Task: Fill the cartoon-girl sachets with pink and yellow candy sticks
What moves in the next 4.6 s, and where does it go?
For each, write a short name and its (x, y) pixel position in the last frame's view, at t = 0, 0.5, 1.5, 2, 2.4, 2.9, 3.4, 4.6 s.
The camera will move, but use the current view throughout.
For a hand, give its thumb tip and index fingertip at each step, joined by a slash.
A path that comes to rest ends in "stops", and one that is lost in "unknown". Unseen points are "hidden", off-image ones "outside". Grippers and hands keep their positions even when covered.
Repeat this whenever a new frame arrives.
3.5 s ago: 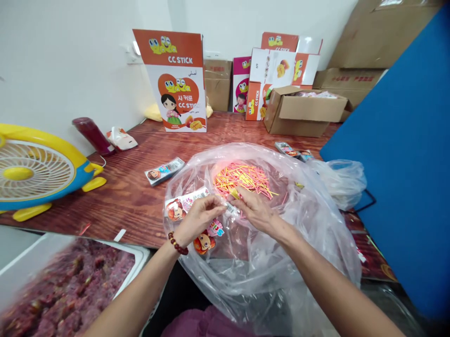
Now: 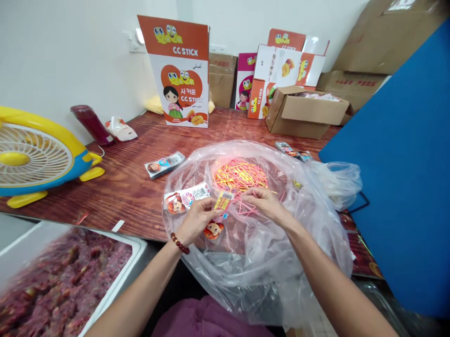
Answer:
cartoon-girl sachet: (219, 215) (214, 232) (217, 231) stops
cartoon-girl sachet: (187, 198) (187, 198) (187, 198) (187, 198) (190, 196) (186, 196) (191, 194) (219, 224)
bunch of pink and yellow candy sticks: (222, 203) (222, 221) (226, 224) stops
bunch of pink and yellow candy sticks: hidden hidden hidden hidden hidden (252, 175) (251, 201) (252, 185)
left hand: (226, 212)/(223, 210) (223, 227)/(221, 227) (195, 195)/(193, 191) (196, 192)/(197, 187) (193, 186)/(193, 186) (191, 180)/(191, 183) (199, 179)/(196, 180) (229, 205)/(224, 209)
right hand: (242, 199)/(244, 202) (250, 212)/(246, 211) (242, 175)/(243, 176) unknown

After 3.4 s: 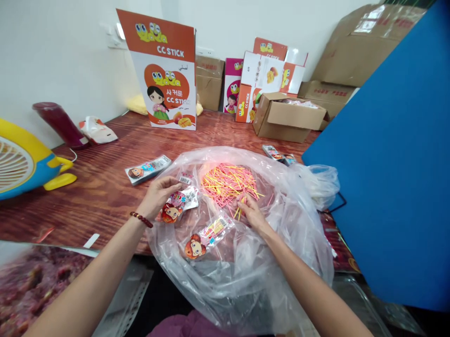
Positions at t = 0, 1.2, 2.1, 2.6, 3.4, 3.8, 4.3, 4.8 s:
cartoon-girl sachet: (177, 201) (207, 232) (208, 234) (209, 231) (206, 212) (202, 220) (201, 228) (199, 227)
bunch of pink and yellow candy sticks: (240, 206) (241, 190) (243, 191) (227, 201) (211, 204) (211, 206) (208, 215) (208, 216)
left hand: (186, 185)/(183, 186) (218, 211)/(213, 216) (215, 216)/(213, 225) (217, 212)/(217, 215) (210, 201)/(214, 201) (216, 212)/(213, 211) (211, 219)/(207, 222) (209, 227)/(210, 224)
right hand: (237, 202)/(238, 202) (235, 193)/(234, 196) (241, 184)/(241, 182) (222, 199)/(219, 195) (222, 202)/(225, 207) (222, 197)/(227, 202) (213, 207)/(217, 210) (216, 210)/(215, 207)

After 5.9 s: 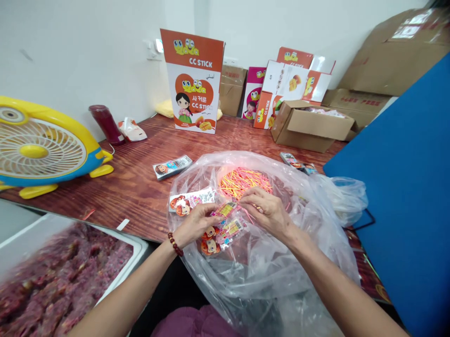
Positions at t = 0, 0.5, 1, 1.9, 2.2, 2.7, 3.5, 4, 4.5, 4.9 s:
cartoon-girl sachet: (219, 219) (217, 220) (219, 223) (221, 226) (222, 224) (225, 222) (224, 221) (219, 220) (223, 232) (223, 237)
bunch of pink and yellow candy sticks: (226, 210) (225, 211) (227, 215) (230, 217) (231, 216) (233, 214) (230, 211) (225, 209) (231, 224) (231, 230)
right hand: (244, 204)/(240, 205) (242, 204)/(238, 205) (239, 199)/(254, 208) (245, 209)/(251, 215) (245, 207)/(249, 213) (245, 205)/(247, 210) (249, 189)/(250, 192) (249, 182)/(251, 184) (239, 217)/(248, 224) (259, 200)/(265, 209)

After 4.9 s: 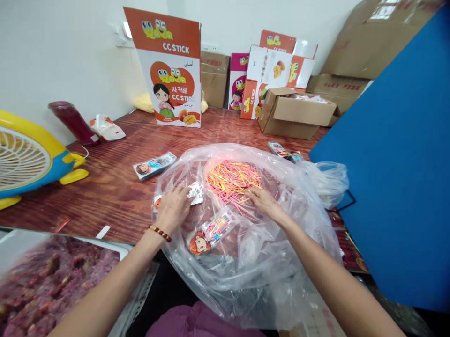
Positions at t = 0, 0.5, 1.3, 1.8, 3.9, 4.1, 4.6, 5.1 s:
cartoon-girl sachet: (181, 198) (181, 198) (187, 205) (196, 211) (197, 219) stops
left hand: (193, 198)/(194, 194) (188, 194)/(190, 189) (198, 190)/(195, 192) (203, 197)/(199, 200) (203, 204)/(200, 204) (204, 204)/(201, 201) (203, 203)/(201, 199) (212, 201)/(208, 202)
right hand: (248, 192)/(253, 200) (243, 174)/(244, 171) (244, 174)/(242, 174) unknown

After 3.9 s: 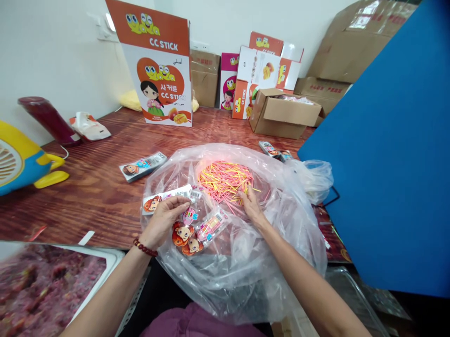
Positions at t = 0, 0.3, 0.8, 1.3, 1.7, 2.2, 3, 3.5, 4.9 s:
cartoon-girl sachet: (187, 220) (187, 219) (188, 218) (190, 220) (189, 224) (196, 228) (197, 233) (199, 232) (204, 231)
bunch of pink and yellow candy sticks: (244, 192) (243, 192) (243, 193) (244, 191) (244, 189) (249, 189) (233, 187) (228, 191) (237, 191)
left hand: (193, 205)/(190, 204) (194, 205)/(191, 201) (194, 203)/(191, 199) (202, 201)/(198, 202) (201, 204)/(197, 206) (207, 205)/(201, 208) (211, 210)/(205, 219) (208, 212)/(199, 223) (212, 210)/(208, 225)

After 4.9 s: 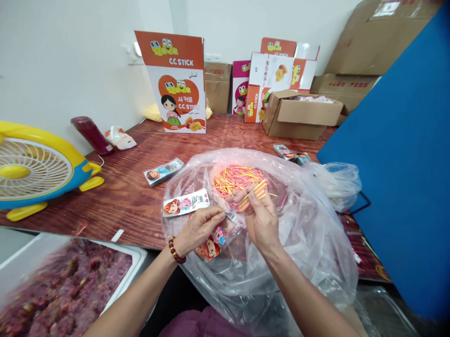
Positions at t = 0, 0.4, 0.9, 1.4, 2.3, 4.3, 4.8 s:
cartoon-girl sachet: (220, 234) (220, 229) (218, 214) (215, 207) (212, 219) (220, 237) (220, 237)
bunch of pink and yellow candy sticks: (252, 196) (240, 199) (223, 201) (220, 197) (219, 205) (227, 229) (227, 229)
left hand: (228, 214)/(224, 228) (229, 209)/(228, 216) (221, 196)/(224, 204) (219, 193)/(225, 195) (224, 212)/(217, 216) (195, 199)/(196, 195) (196, 197)/(195, 195)
right hand: (249, 192)/(244, 193) (236, 197)/(228, 192) (230, 201)/(225, 187) (232, 193)/(234, 197) (225, 196)/(228, 198) unknown

